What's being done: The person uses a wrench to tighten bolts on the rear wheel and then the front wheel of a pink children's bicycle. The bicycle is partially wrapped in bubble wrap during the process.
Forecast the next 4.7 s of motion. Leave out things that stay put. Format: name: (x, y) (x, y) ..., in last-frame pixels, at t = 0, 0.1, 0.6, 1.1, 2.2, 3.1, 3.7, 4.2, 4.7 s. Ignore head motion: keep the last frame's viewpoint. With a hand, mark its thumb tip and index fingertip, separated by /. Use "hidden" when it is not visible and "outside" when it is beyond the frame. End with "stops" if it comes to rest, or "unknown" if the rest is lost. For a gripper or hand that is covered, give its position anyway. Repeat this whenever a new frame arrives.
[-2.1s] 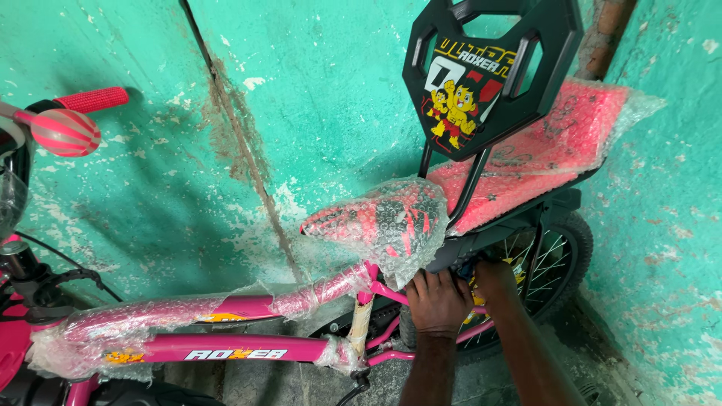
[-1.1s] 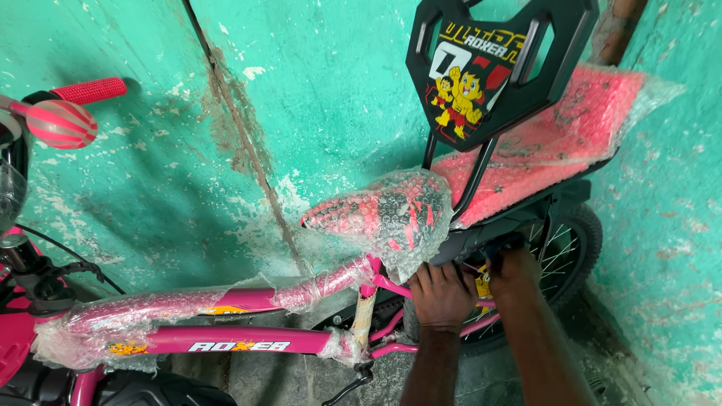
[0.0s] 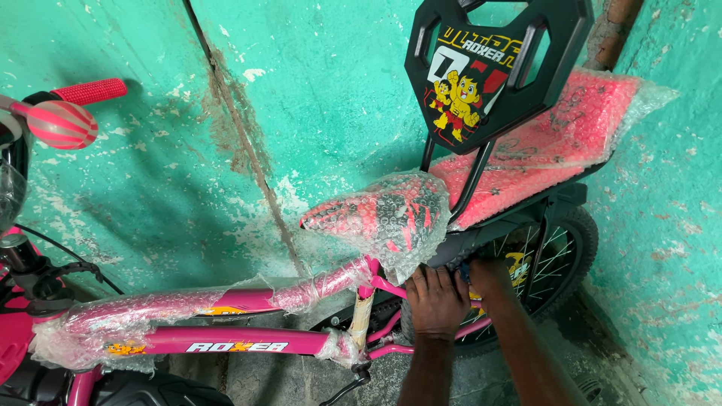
dark blue cloth: (464, 271) (463, 272) (471, 262) (501, 252) (486, 251) (467, 267) (436, 269) (378, 217) (344, 207)
left hand: (458, 273)/(438, 268) (457, 274)/(437, 267) (457, 278)/(437, 263) (462, 279)/(441, 264) (460, 277)/(440, 263) (461, 285)/(437, 263) (439, 309)/(410, 284) (379, 229)/(368, 203) (335, 227)/(330, 207)
right hand: (469, 272)/(466, 276) (474, 274)/(477, 277) (482, 259)/(479, 257) (516, 240)/(511, 233) (486, 250)/(501, 243) (482, 267)/(475, 258) (453, 255)/(441, 247) (374, 229)/(380, 197) (369, 235)/(375, 202)

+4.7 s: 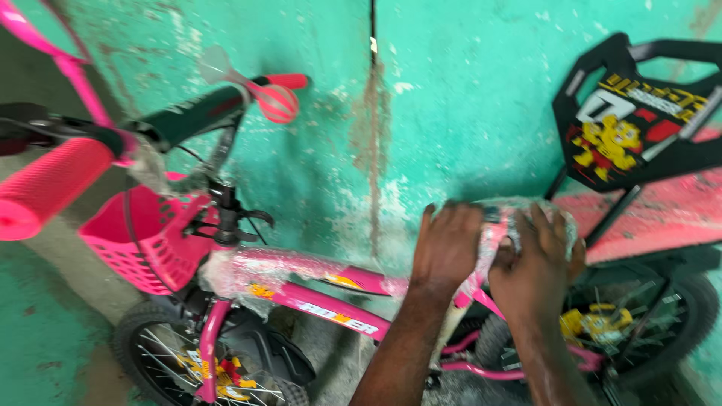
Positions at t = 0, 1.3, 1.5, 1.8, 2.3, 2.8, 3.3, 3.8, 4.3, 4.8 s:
dark blue cloth: (490, 213) (219, 235) (157, 201) (181, 201) (182, 222) (261, 231) (276, 241) (303, 242) (320, 245) (334, 251)
left hand: (475, 228)/(474, 210) (233, 249)/(217, 228) (161, 210)/(146, 200) (162, 204)/(173, 210) (186, 240)/(167, 226) (278, 251)/(265, 219) (288, 262)/(283, 233) (309, 257)/(303, 234) (327, 259)/(323, 236) (350, 260)/(345, 247)
right hand: (505, 244)/(520, 216) (303, 250)/(315, 220) (239, 264)/(233, 219) (206, 230)/(205, 204) (230, 252)/(222, 203) (300, 248)/(298, 234) (332, 227)/(341, 233) (340, 226)/(344, 226) (336, 218)/(345, 235) (353, 222)/(349, 234)

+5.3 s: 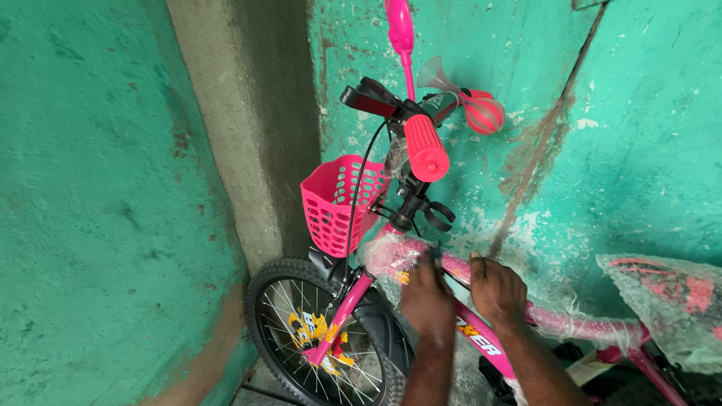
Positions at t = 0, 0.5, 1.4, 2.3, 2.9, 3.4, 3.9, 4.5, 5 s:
dark blue cloth: (433, 255) (422, 252) (456, 300) (393, 279) (406, 282) (475, 328) (422, 307) hidden hidden
left hand: (440, 273)/(435, 255) (423, 267)/(415, 246) (471, 317)/(469, 298) (413, 288)/(408, 277) (415, 288)/(410, 281) (480, 351)/(482, 341) (427, 322)/(427, 304) (432, 299)/(441, 294) (403, 278)/(410, 273)
right hand: (477, 257)/(477, 270) (475, 258)/(476, 270) (480, 299)/(480, 295) (443, 309)/(447, 284) (463, 294)/(449, 284) (478, 292)/(456, 290) (461, 300)/(455, 289) (446, 296)/(448, 277) (442, 299)/(452, 276)

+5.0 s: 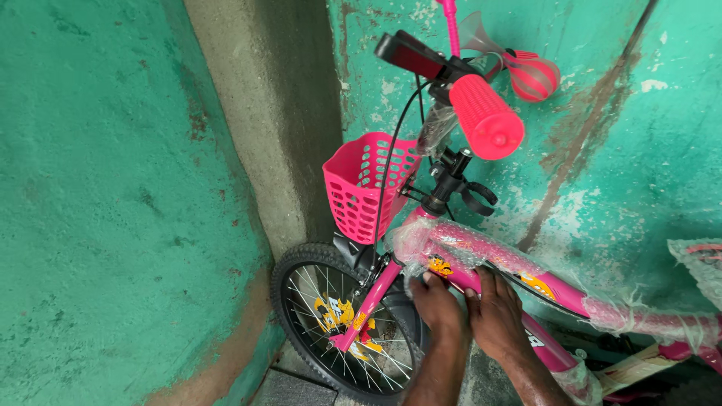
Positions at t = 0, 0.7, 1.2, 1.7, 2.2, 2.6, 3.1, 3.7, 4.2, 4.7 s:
dark blue cloth: hidden (395, 231) (385, 266) (397, 281) (404, 284) (394, 283) (403, 278) (402, 279) (424, 303) (437, 321)
left hand: (427, 269)/(434, 263) (414, 264)/(402, 237) (400, 283)/(383, 268) (402, 292)/(390, 272) (412, 308)/(404, 287) (401, 304)/(394, 296) (415, 303)/(409, 286) (417, 304)/(410, 292) (437, 323)/(434, 319) (442, 354)/(444, 341)
right hand: (469, 291)/(480, 266) (442, 305)/(434, 266) (420, 318)/(412, 279) (416, 332)/(412, 283) (418, 329)/(421, 293) (413, 346)/(418, 304) (427, 343)/(427, 299) (426, 338)/(418, 303) (436, 348)/(440, 320) (442, 347)/(440, 333)

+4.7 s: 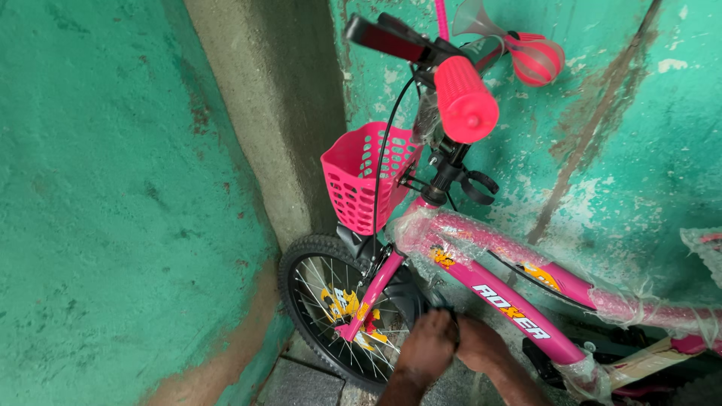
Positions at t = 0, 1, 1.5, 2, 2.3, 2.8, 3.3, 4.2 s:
dark blue cloth: (442, 311) (400, 270) (321, 230) (358, 238) (350, 220) (332, 179) (332, 229) (360, 155)
left hand: (447, 344)/(448, 332) (409, 298)/(401, 274) (339, 247)/(329, 233) (370, 254)/(373, 246) (362, 233)/(357, 229) (345, 197)/(337, 177) (327, 228)/(321, 214) (376, 152)/(373, 148)
right hand: (447, 337)/(446, 323) (429, 304)/(430, 286) (394, 306)/(393, 264) (371, 296)/(384, 259) (374, 299)/(382, 257) (380, 297)/(378, 260) (390, 188)/(386, 175) (389, 192)/(386, 177)

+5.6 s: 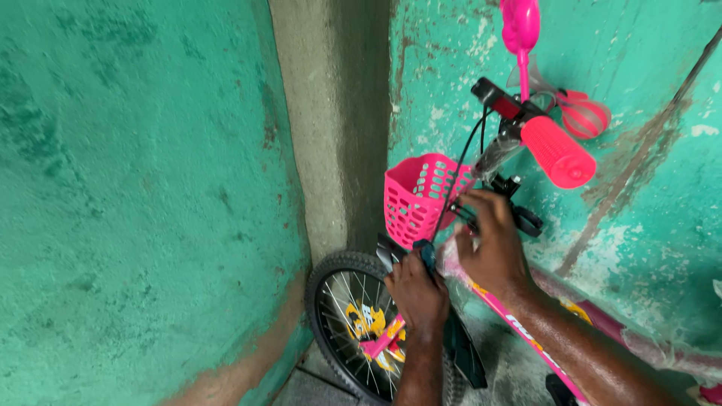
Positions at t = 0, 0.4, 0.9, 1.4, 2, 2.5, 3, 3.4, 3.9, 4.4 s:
dark blue cloth: (424, 251) (425, 259) (441, 198) (470, 145) (412, 267) (406, 266) (394, 271) (383, 290) (395, 303) (395, 309)
left hand: (433, 269)/(417, 248) (433, 267)/(416, 254) (447, 193)/(438, 175) (477, 171)/(484, 143) (425, 288)/(422, 269) (409, 272)/(408, 264) (398, 278)/(399, 276) (385, 289)/(385, 293) (387, 301)/(383, 298) (383, 306)/(382, 309)
right hand: (461, 229)/(463, 195) (437, 198)/(443, 201) (454, 197)/(449, 195) (461, 198)/(451, 179) (429, 276)/(426, 258) (432, 303)/(427, 276) (431, 302)/(425, 274) (416, 322)/(423, 273) (406, 308)/(426, 274) (417, 318)/(433, 275)

